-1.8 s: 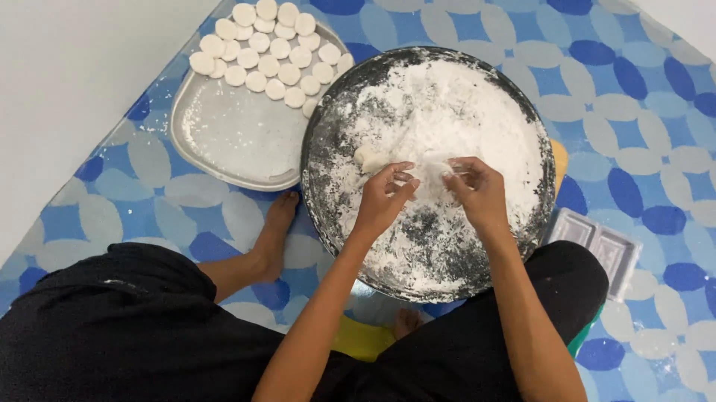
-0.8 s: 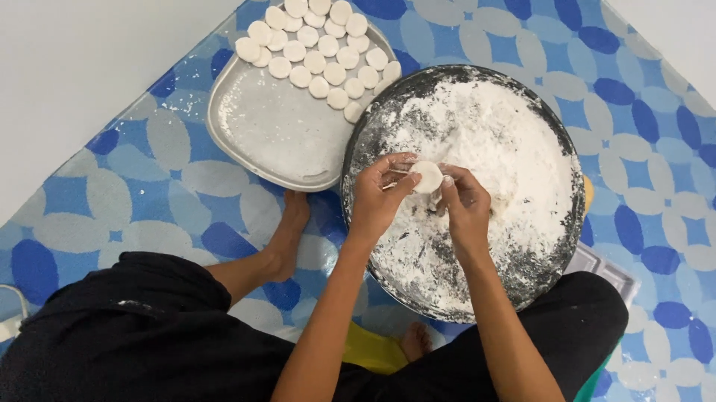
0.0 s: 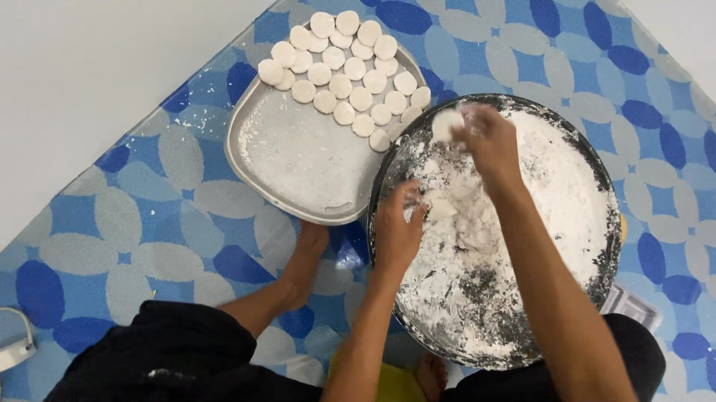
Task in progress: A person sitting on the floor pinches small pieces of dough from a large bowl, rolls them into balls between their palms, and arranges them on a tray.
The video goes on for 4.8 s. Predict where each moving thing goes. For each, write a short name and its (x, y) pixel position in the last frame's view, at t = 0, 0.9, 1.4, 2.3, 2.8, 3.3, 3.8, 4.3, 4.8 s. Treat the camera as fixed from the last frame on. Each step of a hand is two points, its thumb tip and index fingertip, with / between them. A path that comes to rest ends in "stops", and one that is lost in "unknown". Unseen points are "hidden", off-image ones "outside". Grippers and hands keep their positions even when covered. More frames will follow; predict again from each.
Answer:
flat round dough disc: (447, 125) (406, 64) (421, 57) stops
lump of dough: (441, 210) (441, 210) (441, 210) (441, 210) (429, 183) (461, 209) (478, 218) (448, 207) (442, 202)
small piece of dough: hidden hidden hidden hidden hidden hidden hidden (504, 217) (544, 230)
left hand: (422, 208)/(419, 184) (432, 231)/(431, 213) (429, 209)/(422, 200) (463, 227)/(463, 220) (424, 203)/(428, 170) (449, 204)/(446, 181) (446, 219)/(456, 183) (423, 209)/(427, 177) (421, 200)/(414, 165)
right hand: (451, 126)/(459, 111) (415, 69)/(416, 56) (482, 161)/(480, 149) (515, 244)/(514, 239) (476, 236)/(481, 231) (460, 202)/(462, 195) (467, 211)/(475, 191) (511, 221)/(506, 193) (569, 223)/(551, 238)

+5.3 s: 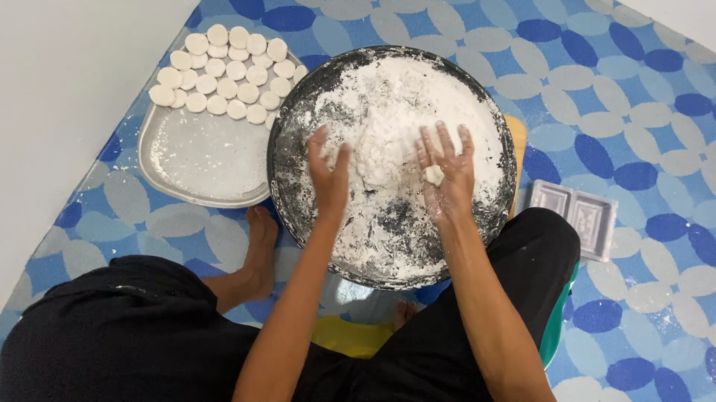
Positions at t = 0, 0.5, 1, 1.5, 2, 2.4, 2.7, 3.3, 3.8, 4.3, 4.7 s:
small piece of dough: (434, 174) hidden hidden hidden (383, 203) (394, 201) (460, 187) (413, 187) (399, 224) stops
left hand: (346, 140)/(327, 123) (421, 172)/(397, 129) (452, 205)/(416, 147) (382, 148)/(363, 112) (343, 145)/(336, 106) (361, 147)/(373, 108) (464, 201)/(459, 154) (415, 182)/(405, 177) (392, 227)/(392, 219) (388, 226)/(390, 220) (393, 229)/(399, 212)
right hand: (435, 155)/(461, 126) (449, 161)/(424, 128) (475, 161)/(460, 118) (441, 197)/(408, 139) (421, 243)/(390, 173) (431, 228)/(407, 164) (507, 156)/(467, 123) (420, 204)/(425, 187) (407, 233)/(409, 210) (400, 227)/(404, 208) (408, 227)/(401, 216)

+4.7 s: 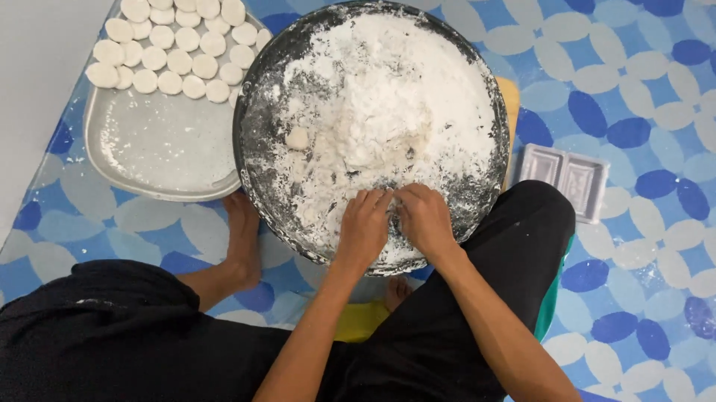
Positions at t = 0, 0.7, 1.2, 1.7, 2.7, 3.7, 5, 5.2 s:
small piece of dough: (393, 204) (395, 206) (399, 212) (478, 204) (419, 196) (406, 198) hidden hidden
left hand: (385, 211)/(391, 193) (386, 208)/(390, 201) (385, 205)/(390, 202) (386, 206)/(390, 207) (394, 214)/(397, 198) (393, 205)/(395, 204) (397, 207)/(397, 197) (393, 205)/(395, 196)
right hand: (401, 208)/(393, 197) (421, 163)/(417, 155) (410, 221)/(408, 213) (491, 207)/(474, 194) (428, 201)/(421, 190) (408, 200)/(409, 194) (309, 136)/(301, 133) (321, 170)/(300, 138)

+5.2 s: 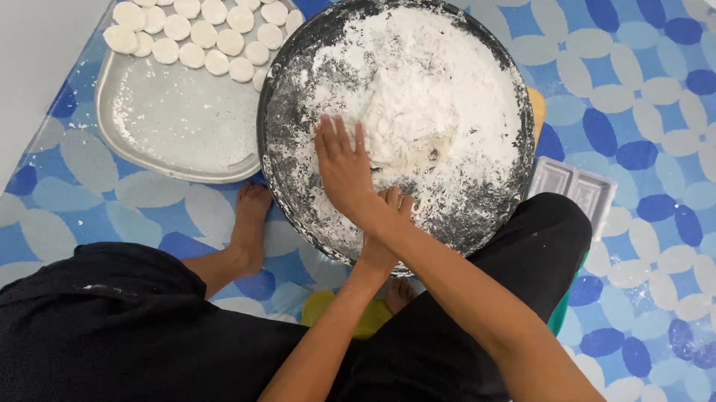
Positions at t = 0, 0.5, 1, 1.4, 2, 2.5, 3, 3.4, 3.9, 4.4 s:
lump of dough: (321, 132) (322, 136) (323, 140) (320, 140) (333, 138) (346, 135) stops
left hand: (405, 207)/(408, 197) (402, 202)/(408, 193) (392, 204)/(395, 187) (405, 208)/(403, 188) (396, 214)/(401, 192) (390, 204)/(395, 191) (387, 211)/(397, 200) (387, 205)/(388, 189) (386, 204)/(386, 189) (379, 194)/(379, 183)
right hand: (337, 166)/(319, 131) (333, 151)/(321, 128) (318, 150)/(322, 129) (316, 145)/(325, 123) (346, 119)/(344, 107) (425, 212)/(418, 191) (399, 219)/(411, 197) (421, 208)/(423, 191) (401, 249)/(419, 215) (393, 233)/(413, 199)

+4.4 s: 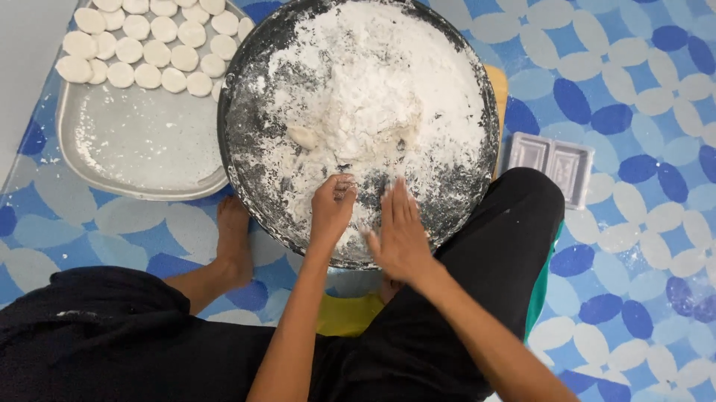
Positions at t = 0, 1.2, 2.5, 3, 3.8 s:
small piece of dough: hidden hidden (362, 196) (379, 185) (378, 186)
left hand: (352, 188)/(352, 176) (354, 183)/(352, 169) (356, 177)/(356, 166) (358, 192)/(362, 173) (361, 201)/(367, 181)
right hand: (367, 224)/(386, 189) (360, 235)/(393, 198) (353, 200)/(381, 157) (383, 202)/(391, 174) (381, 185)/(381, 180)

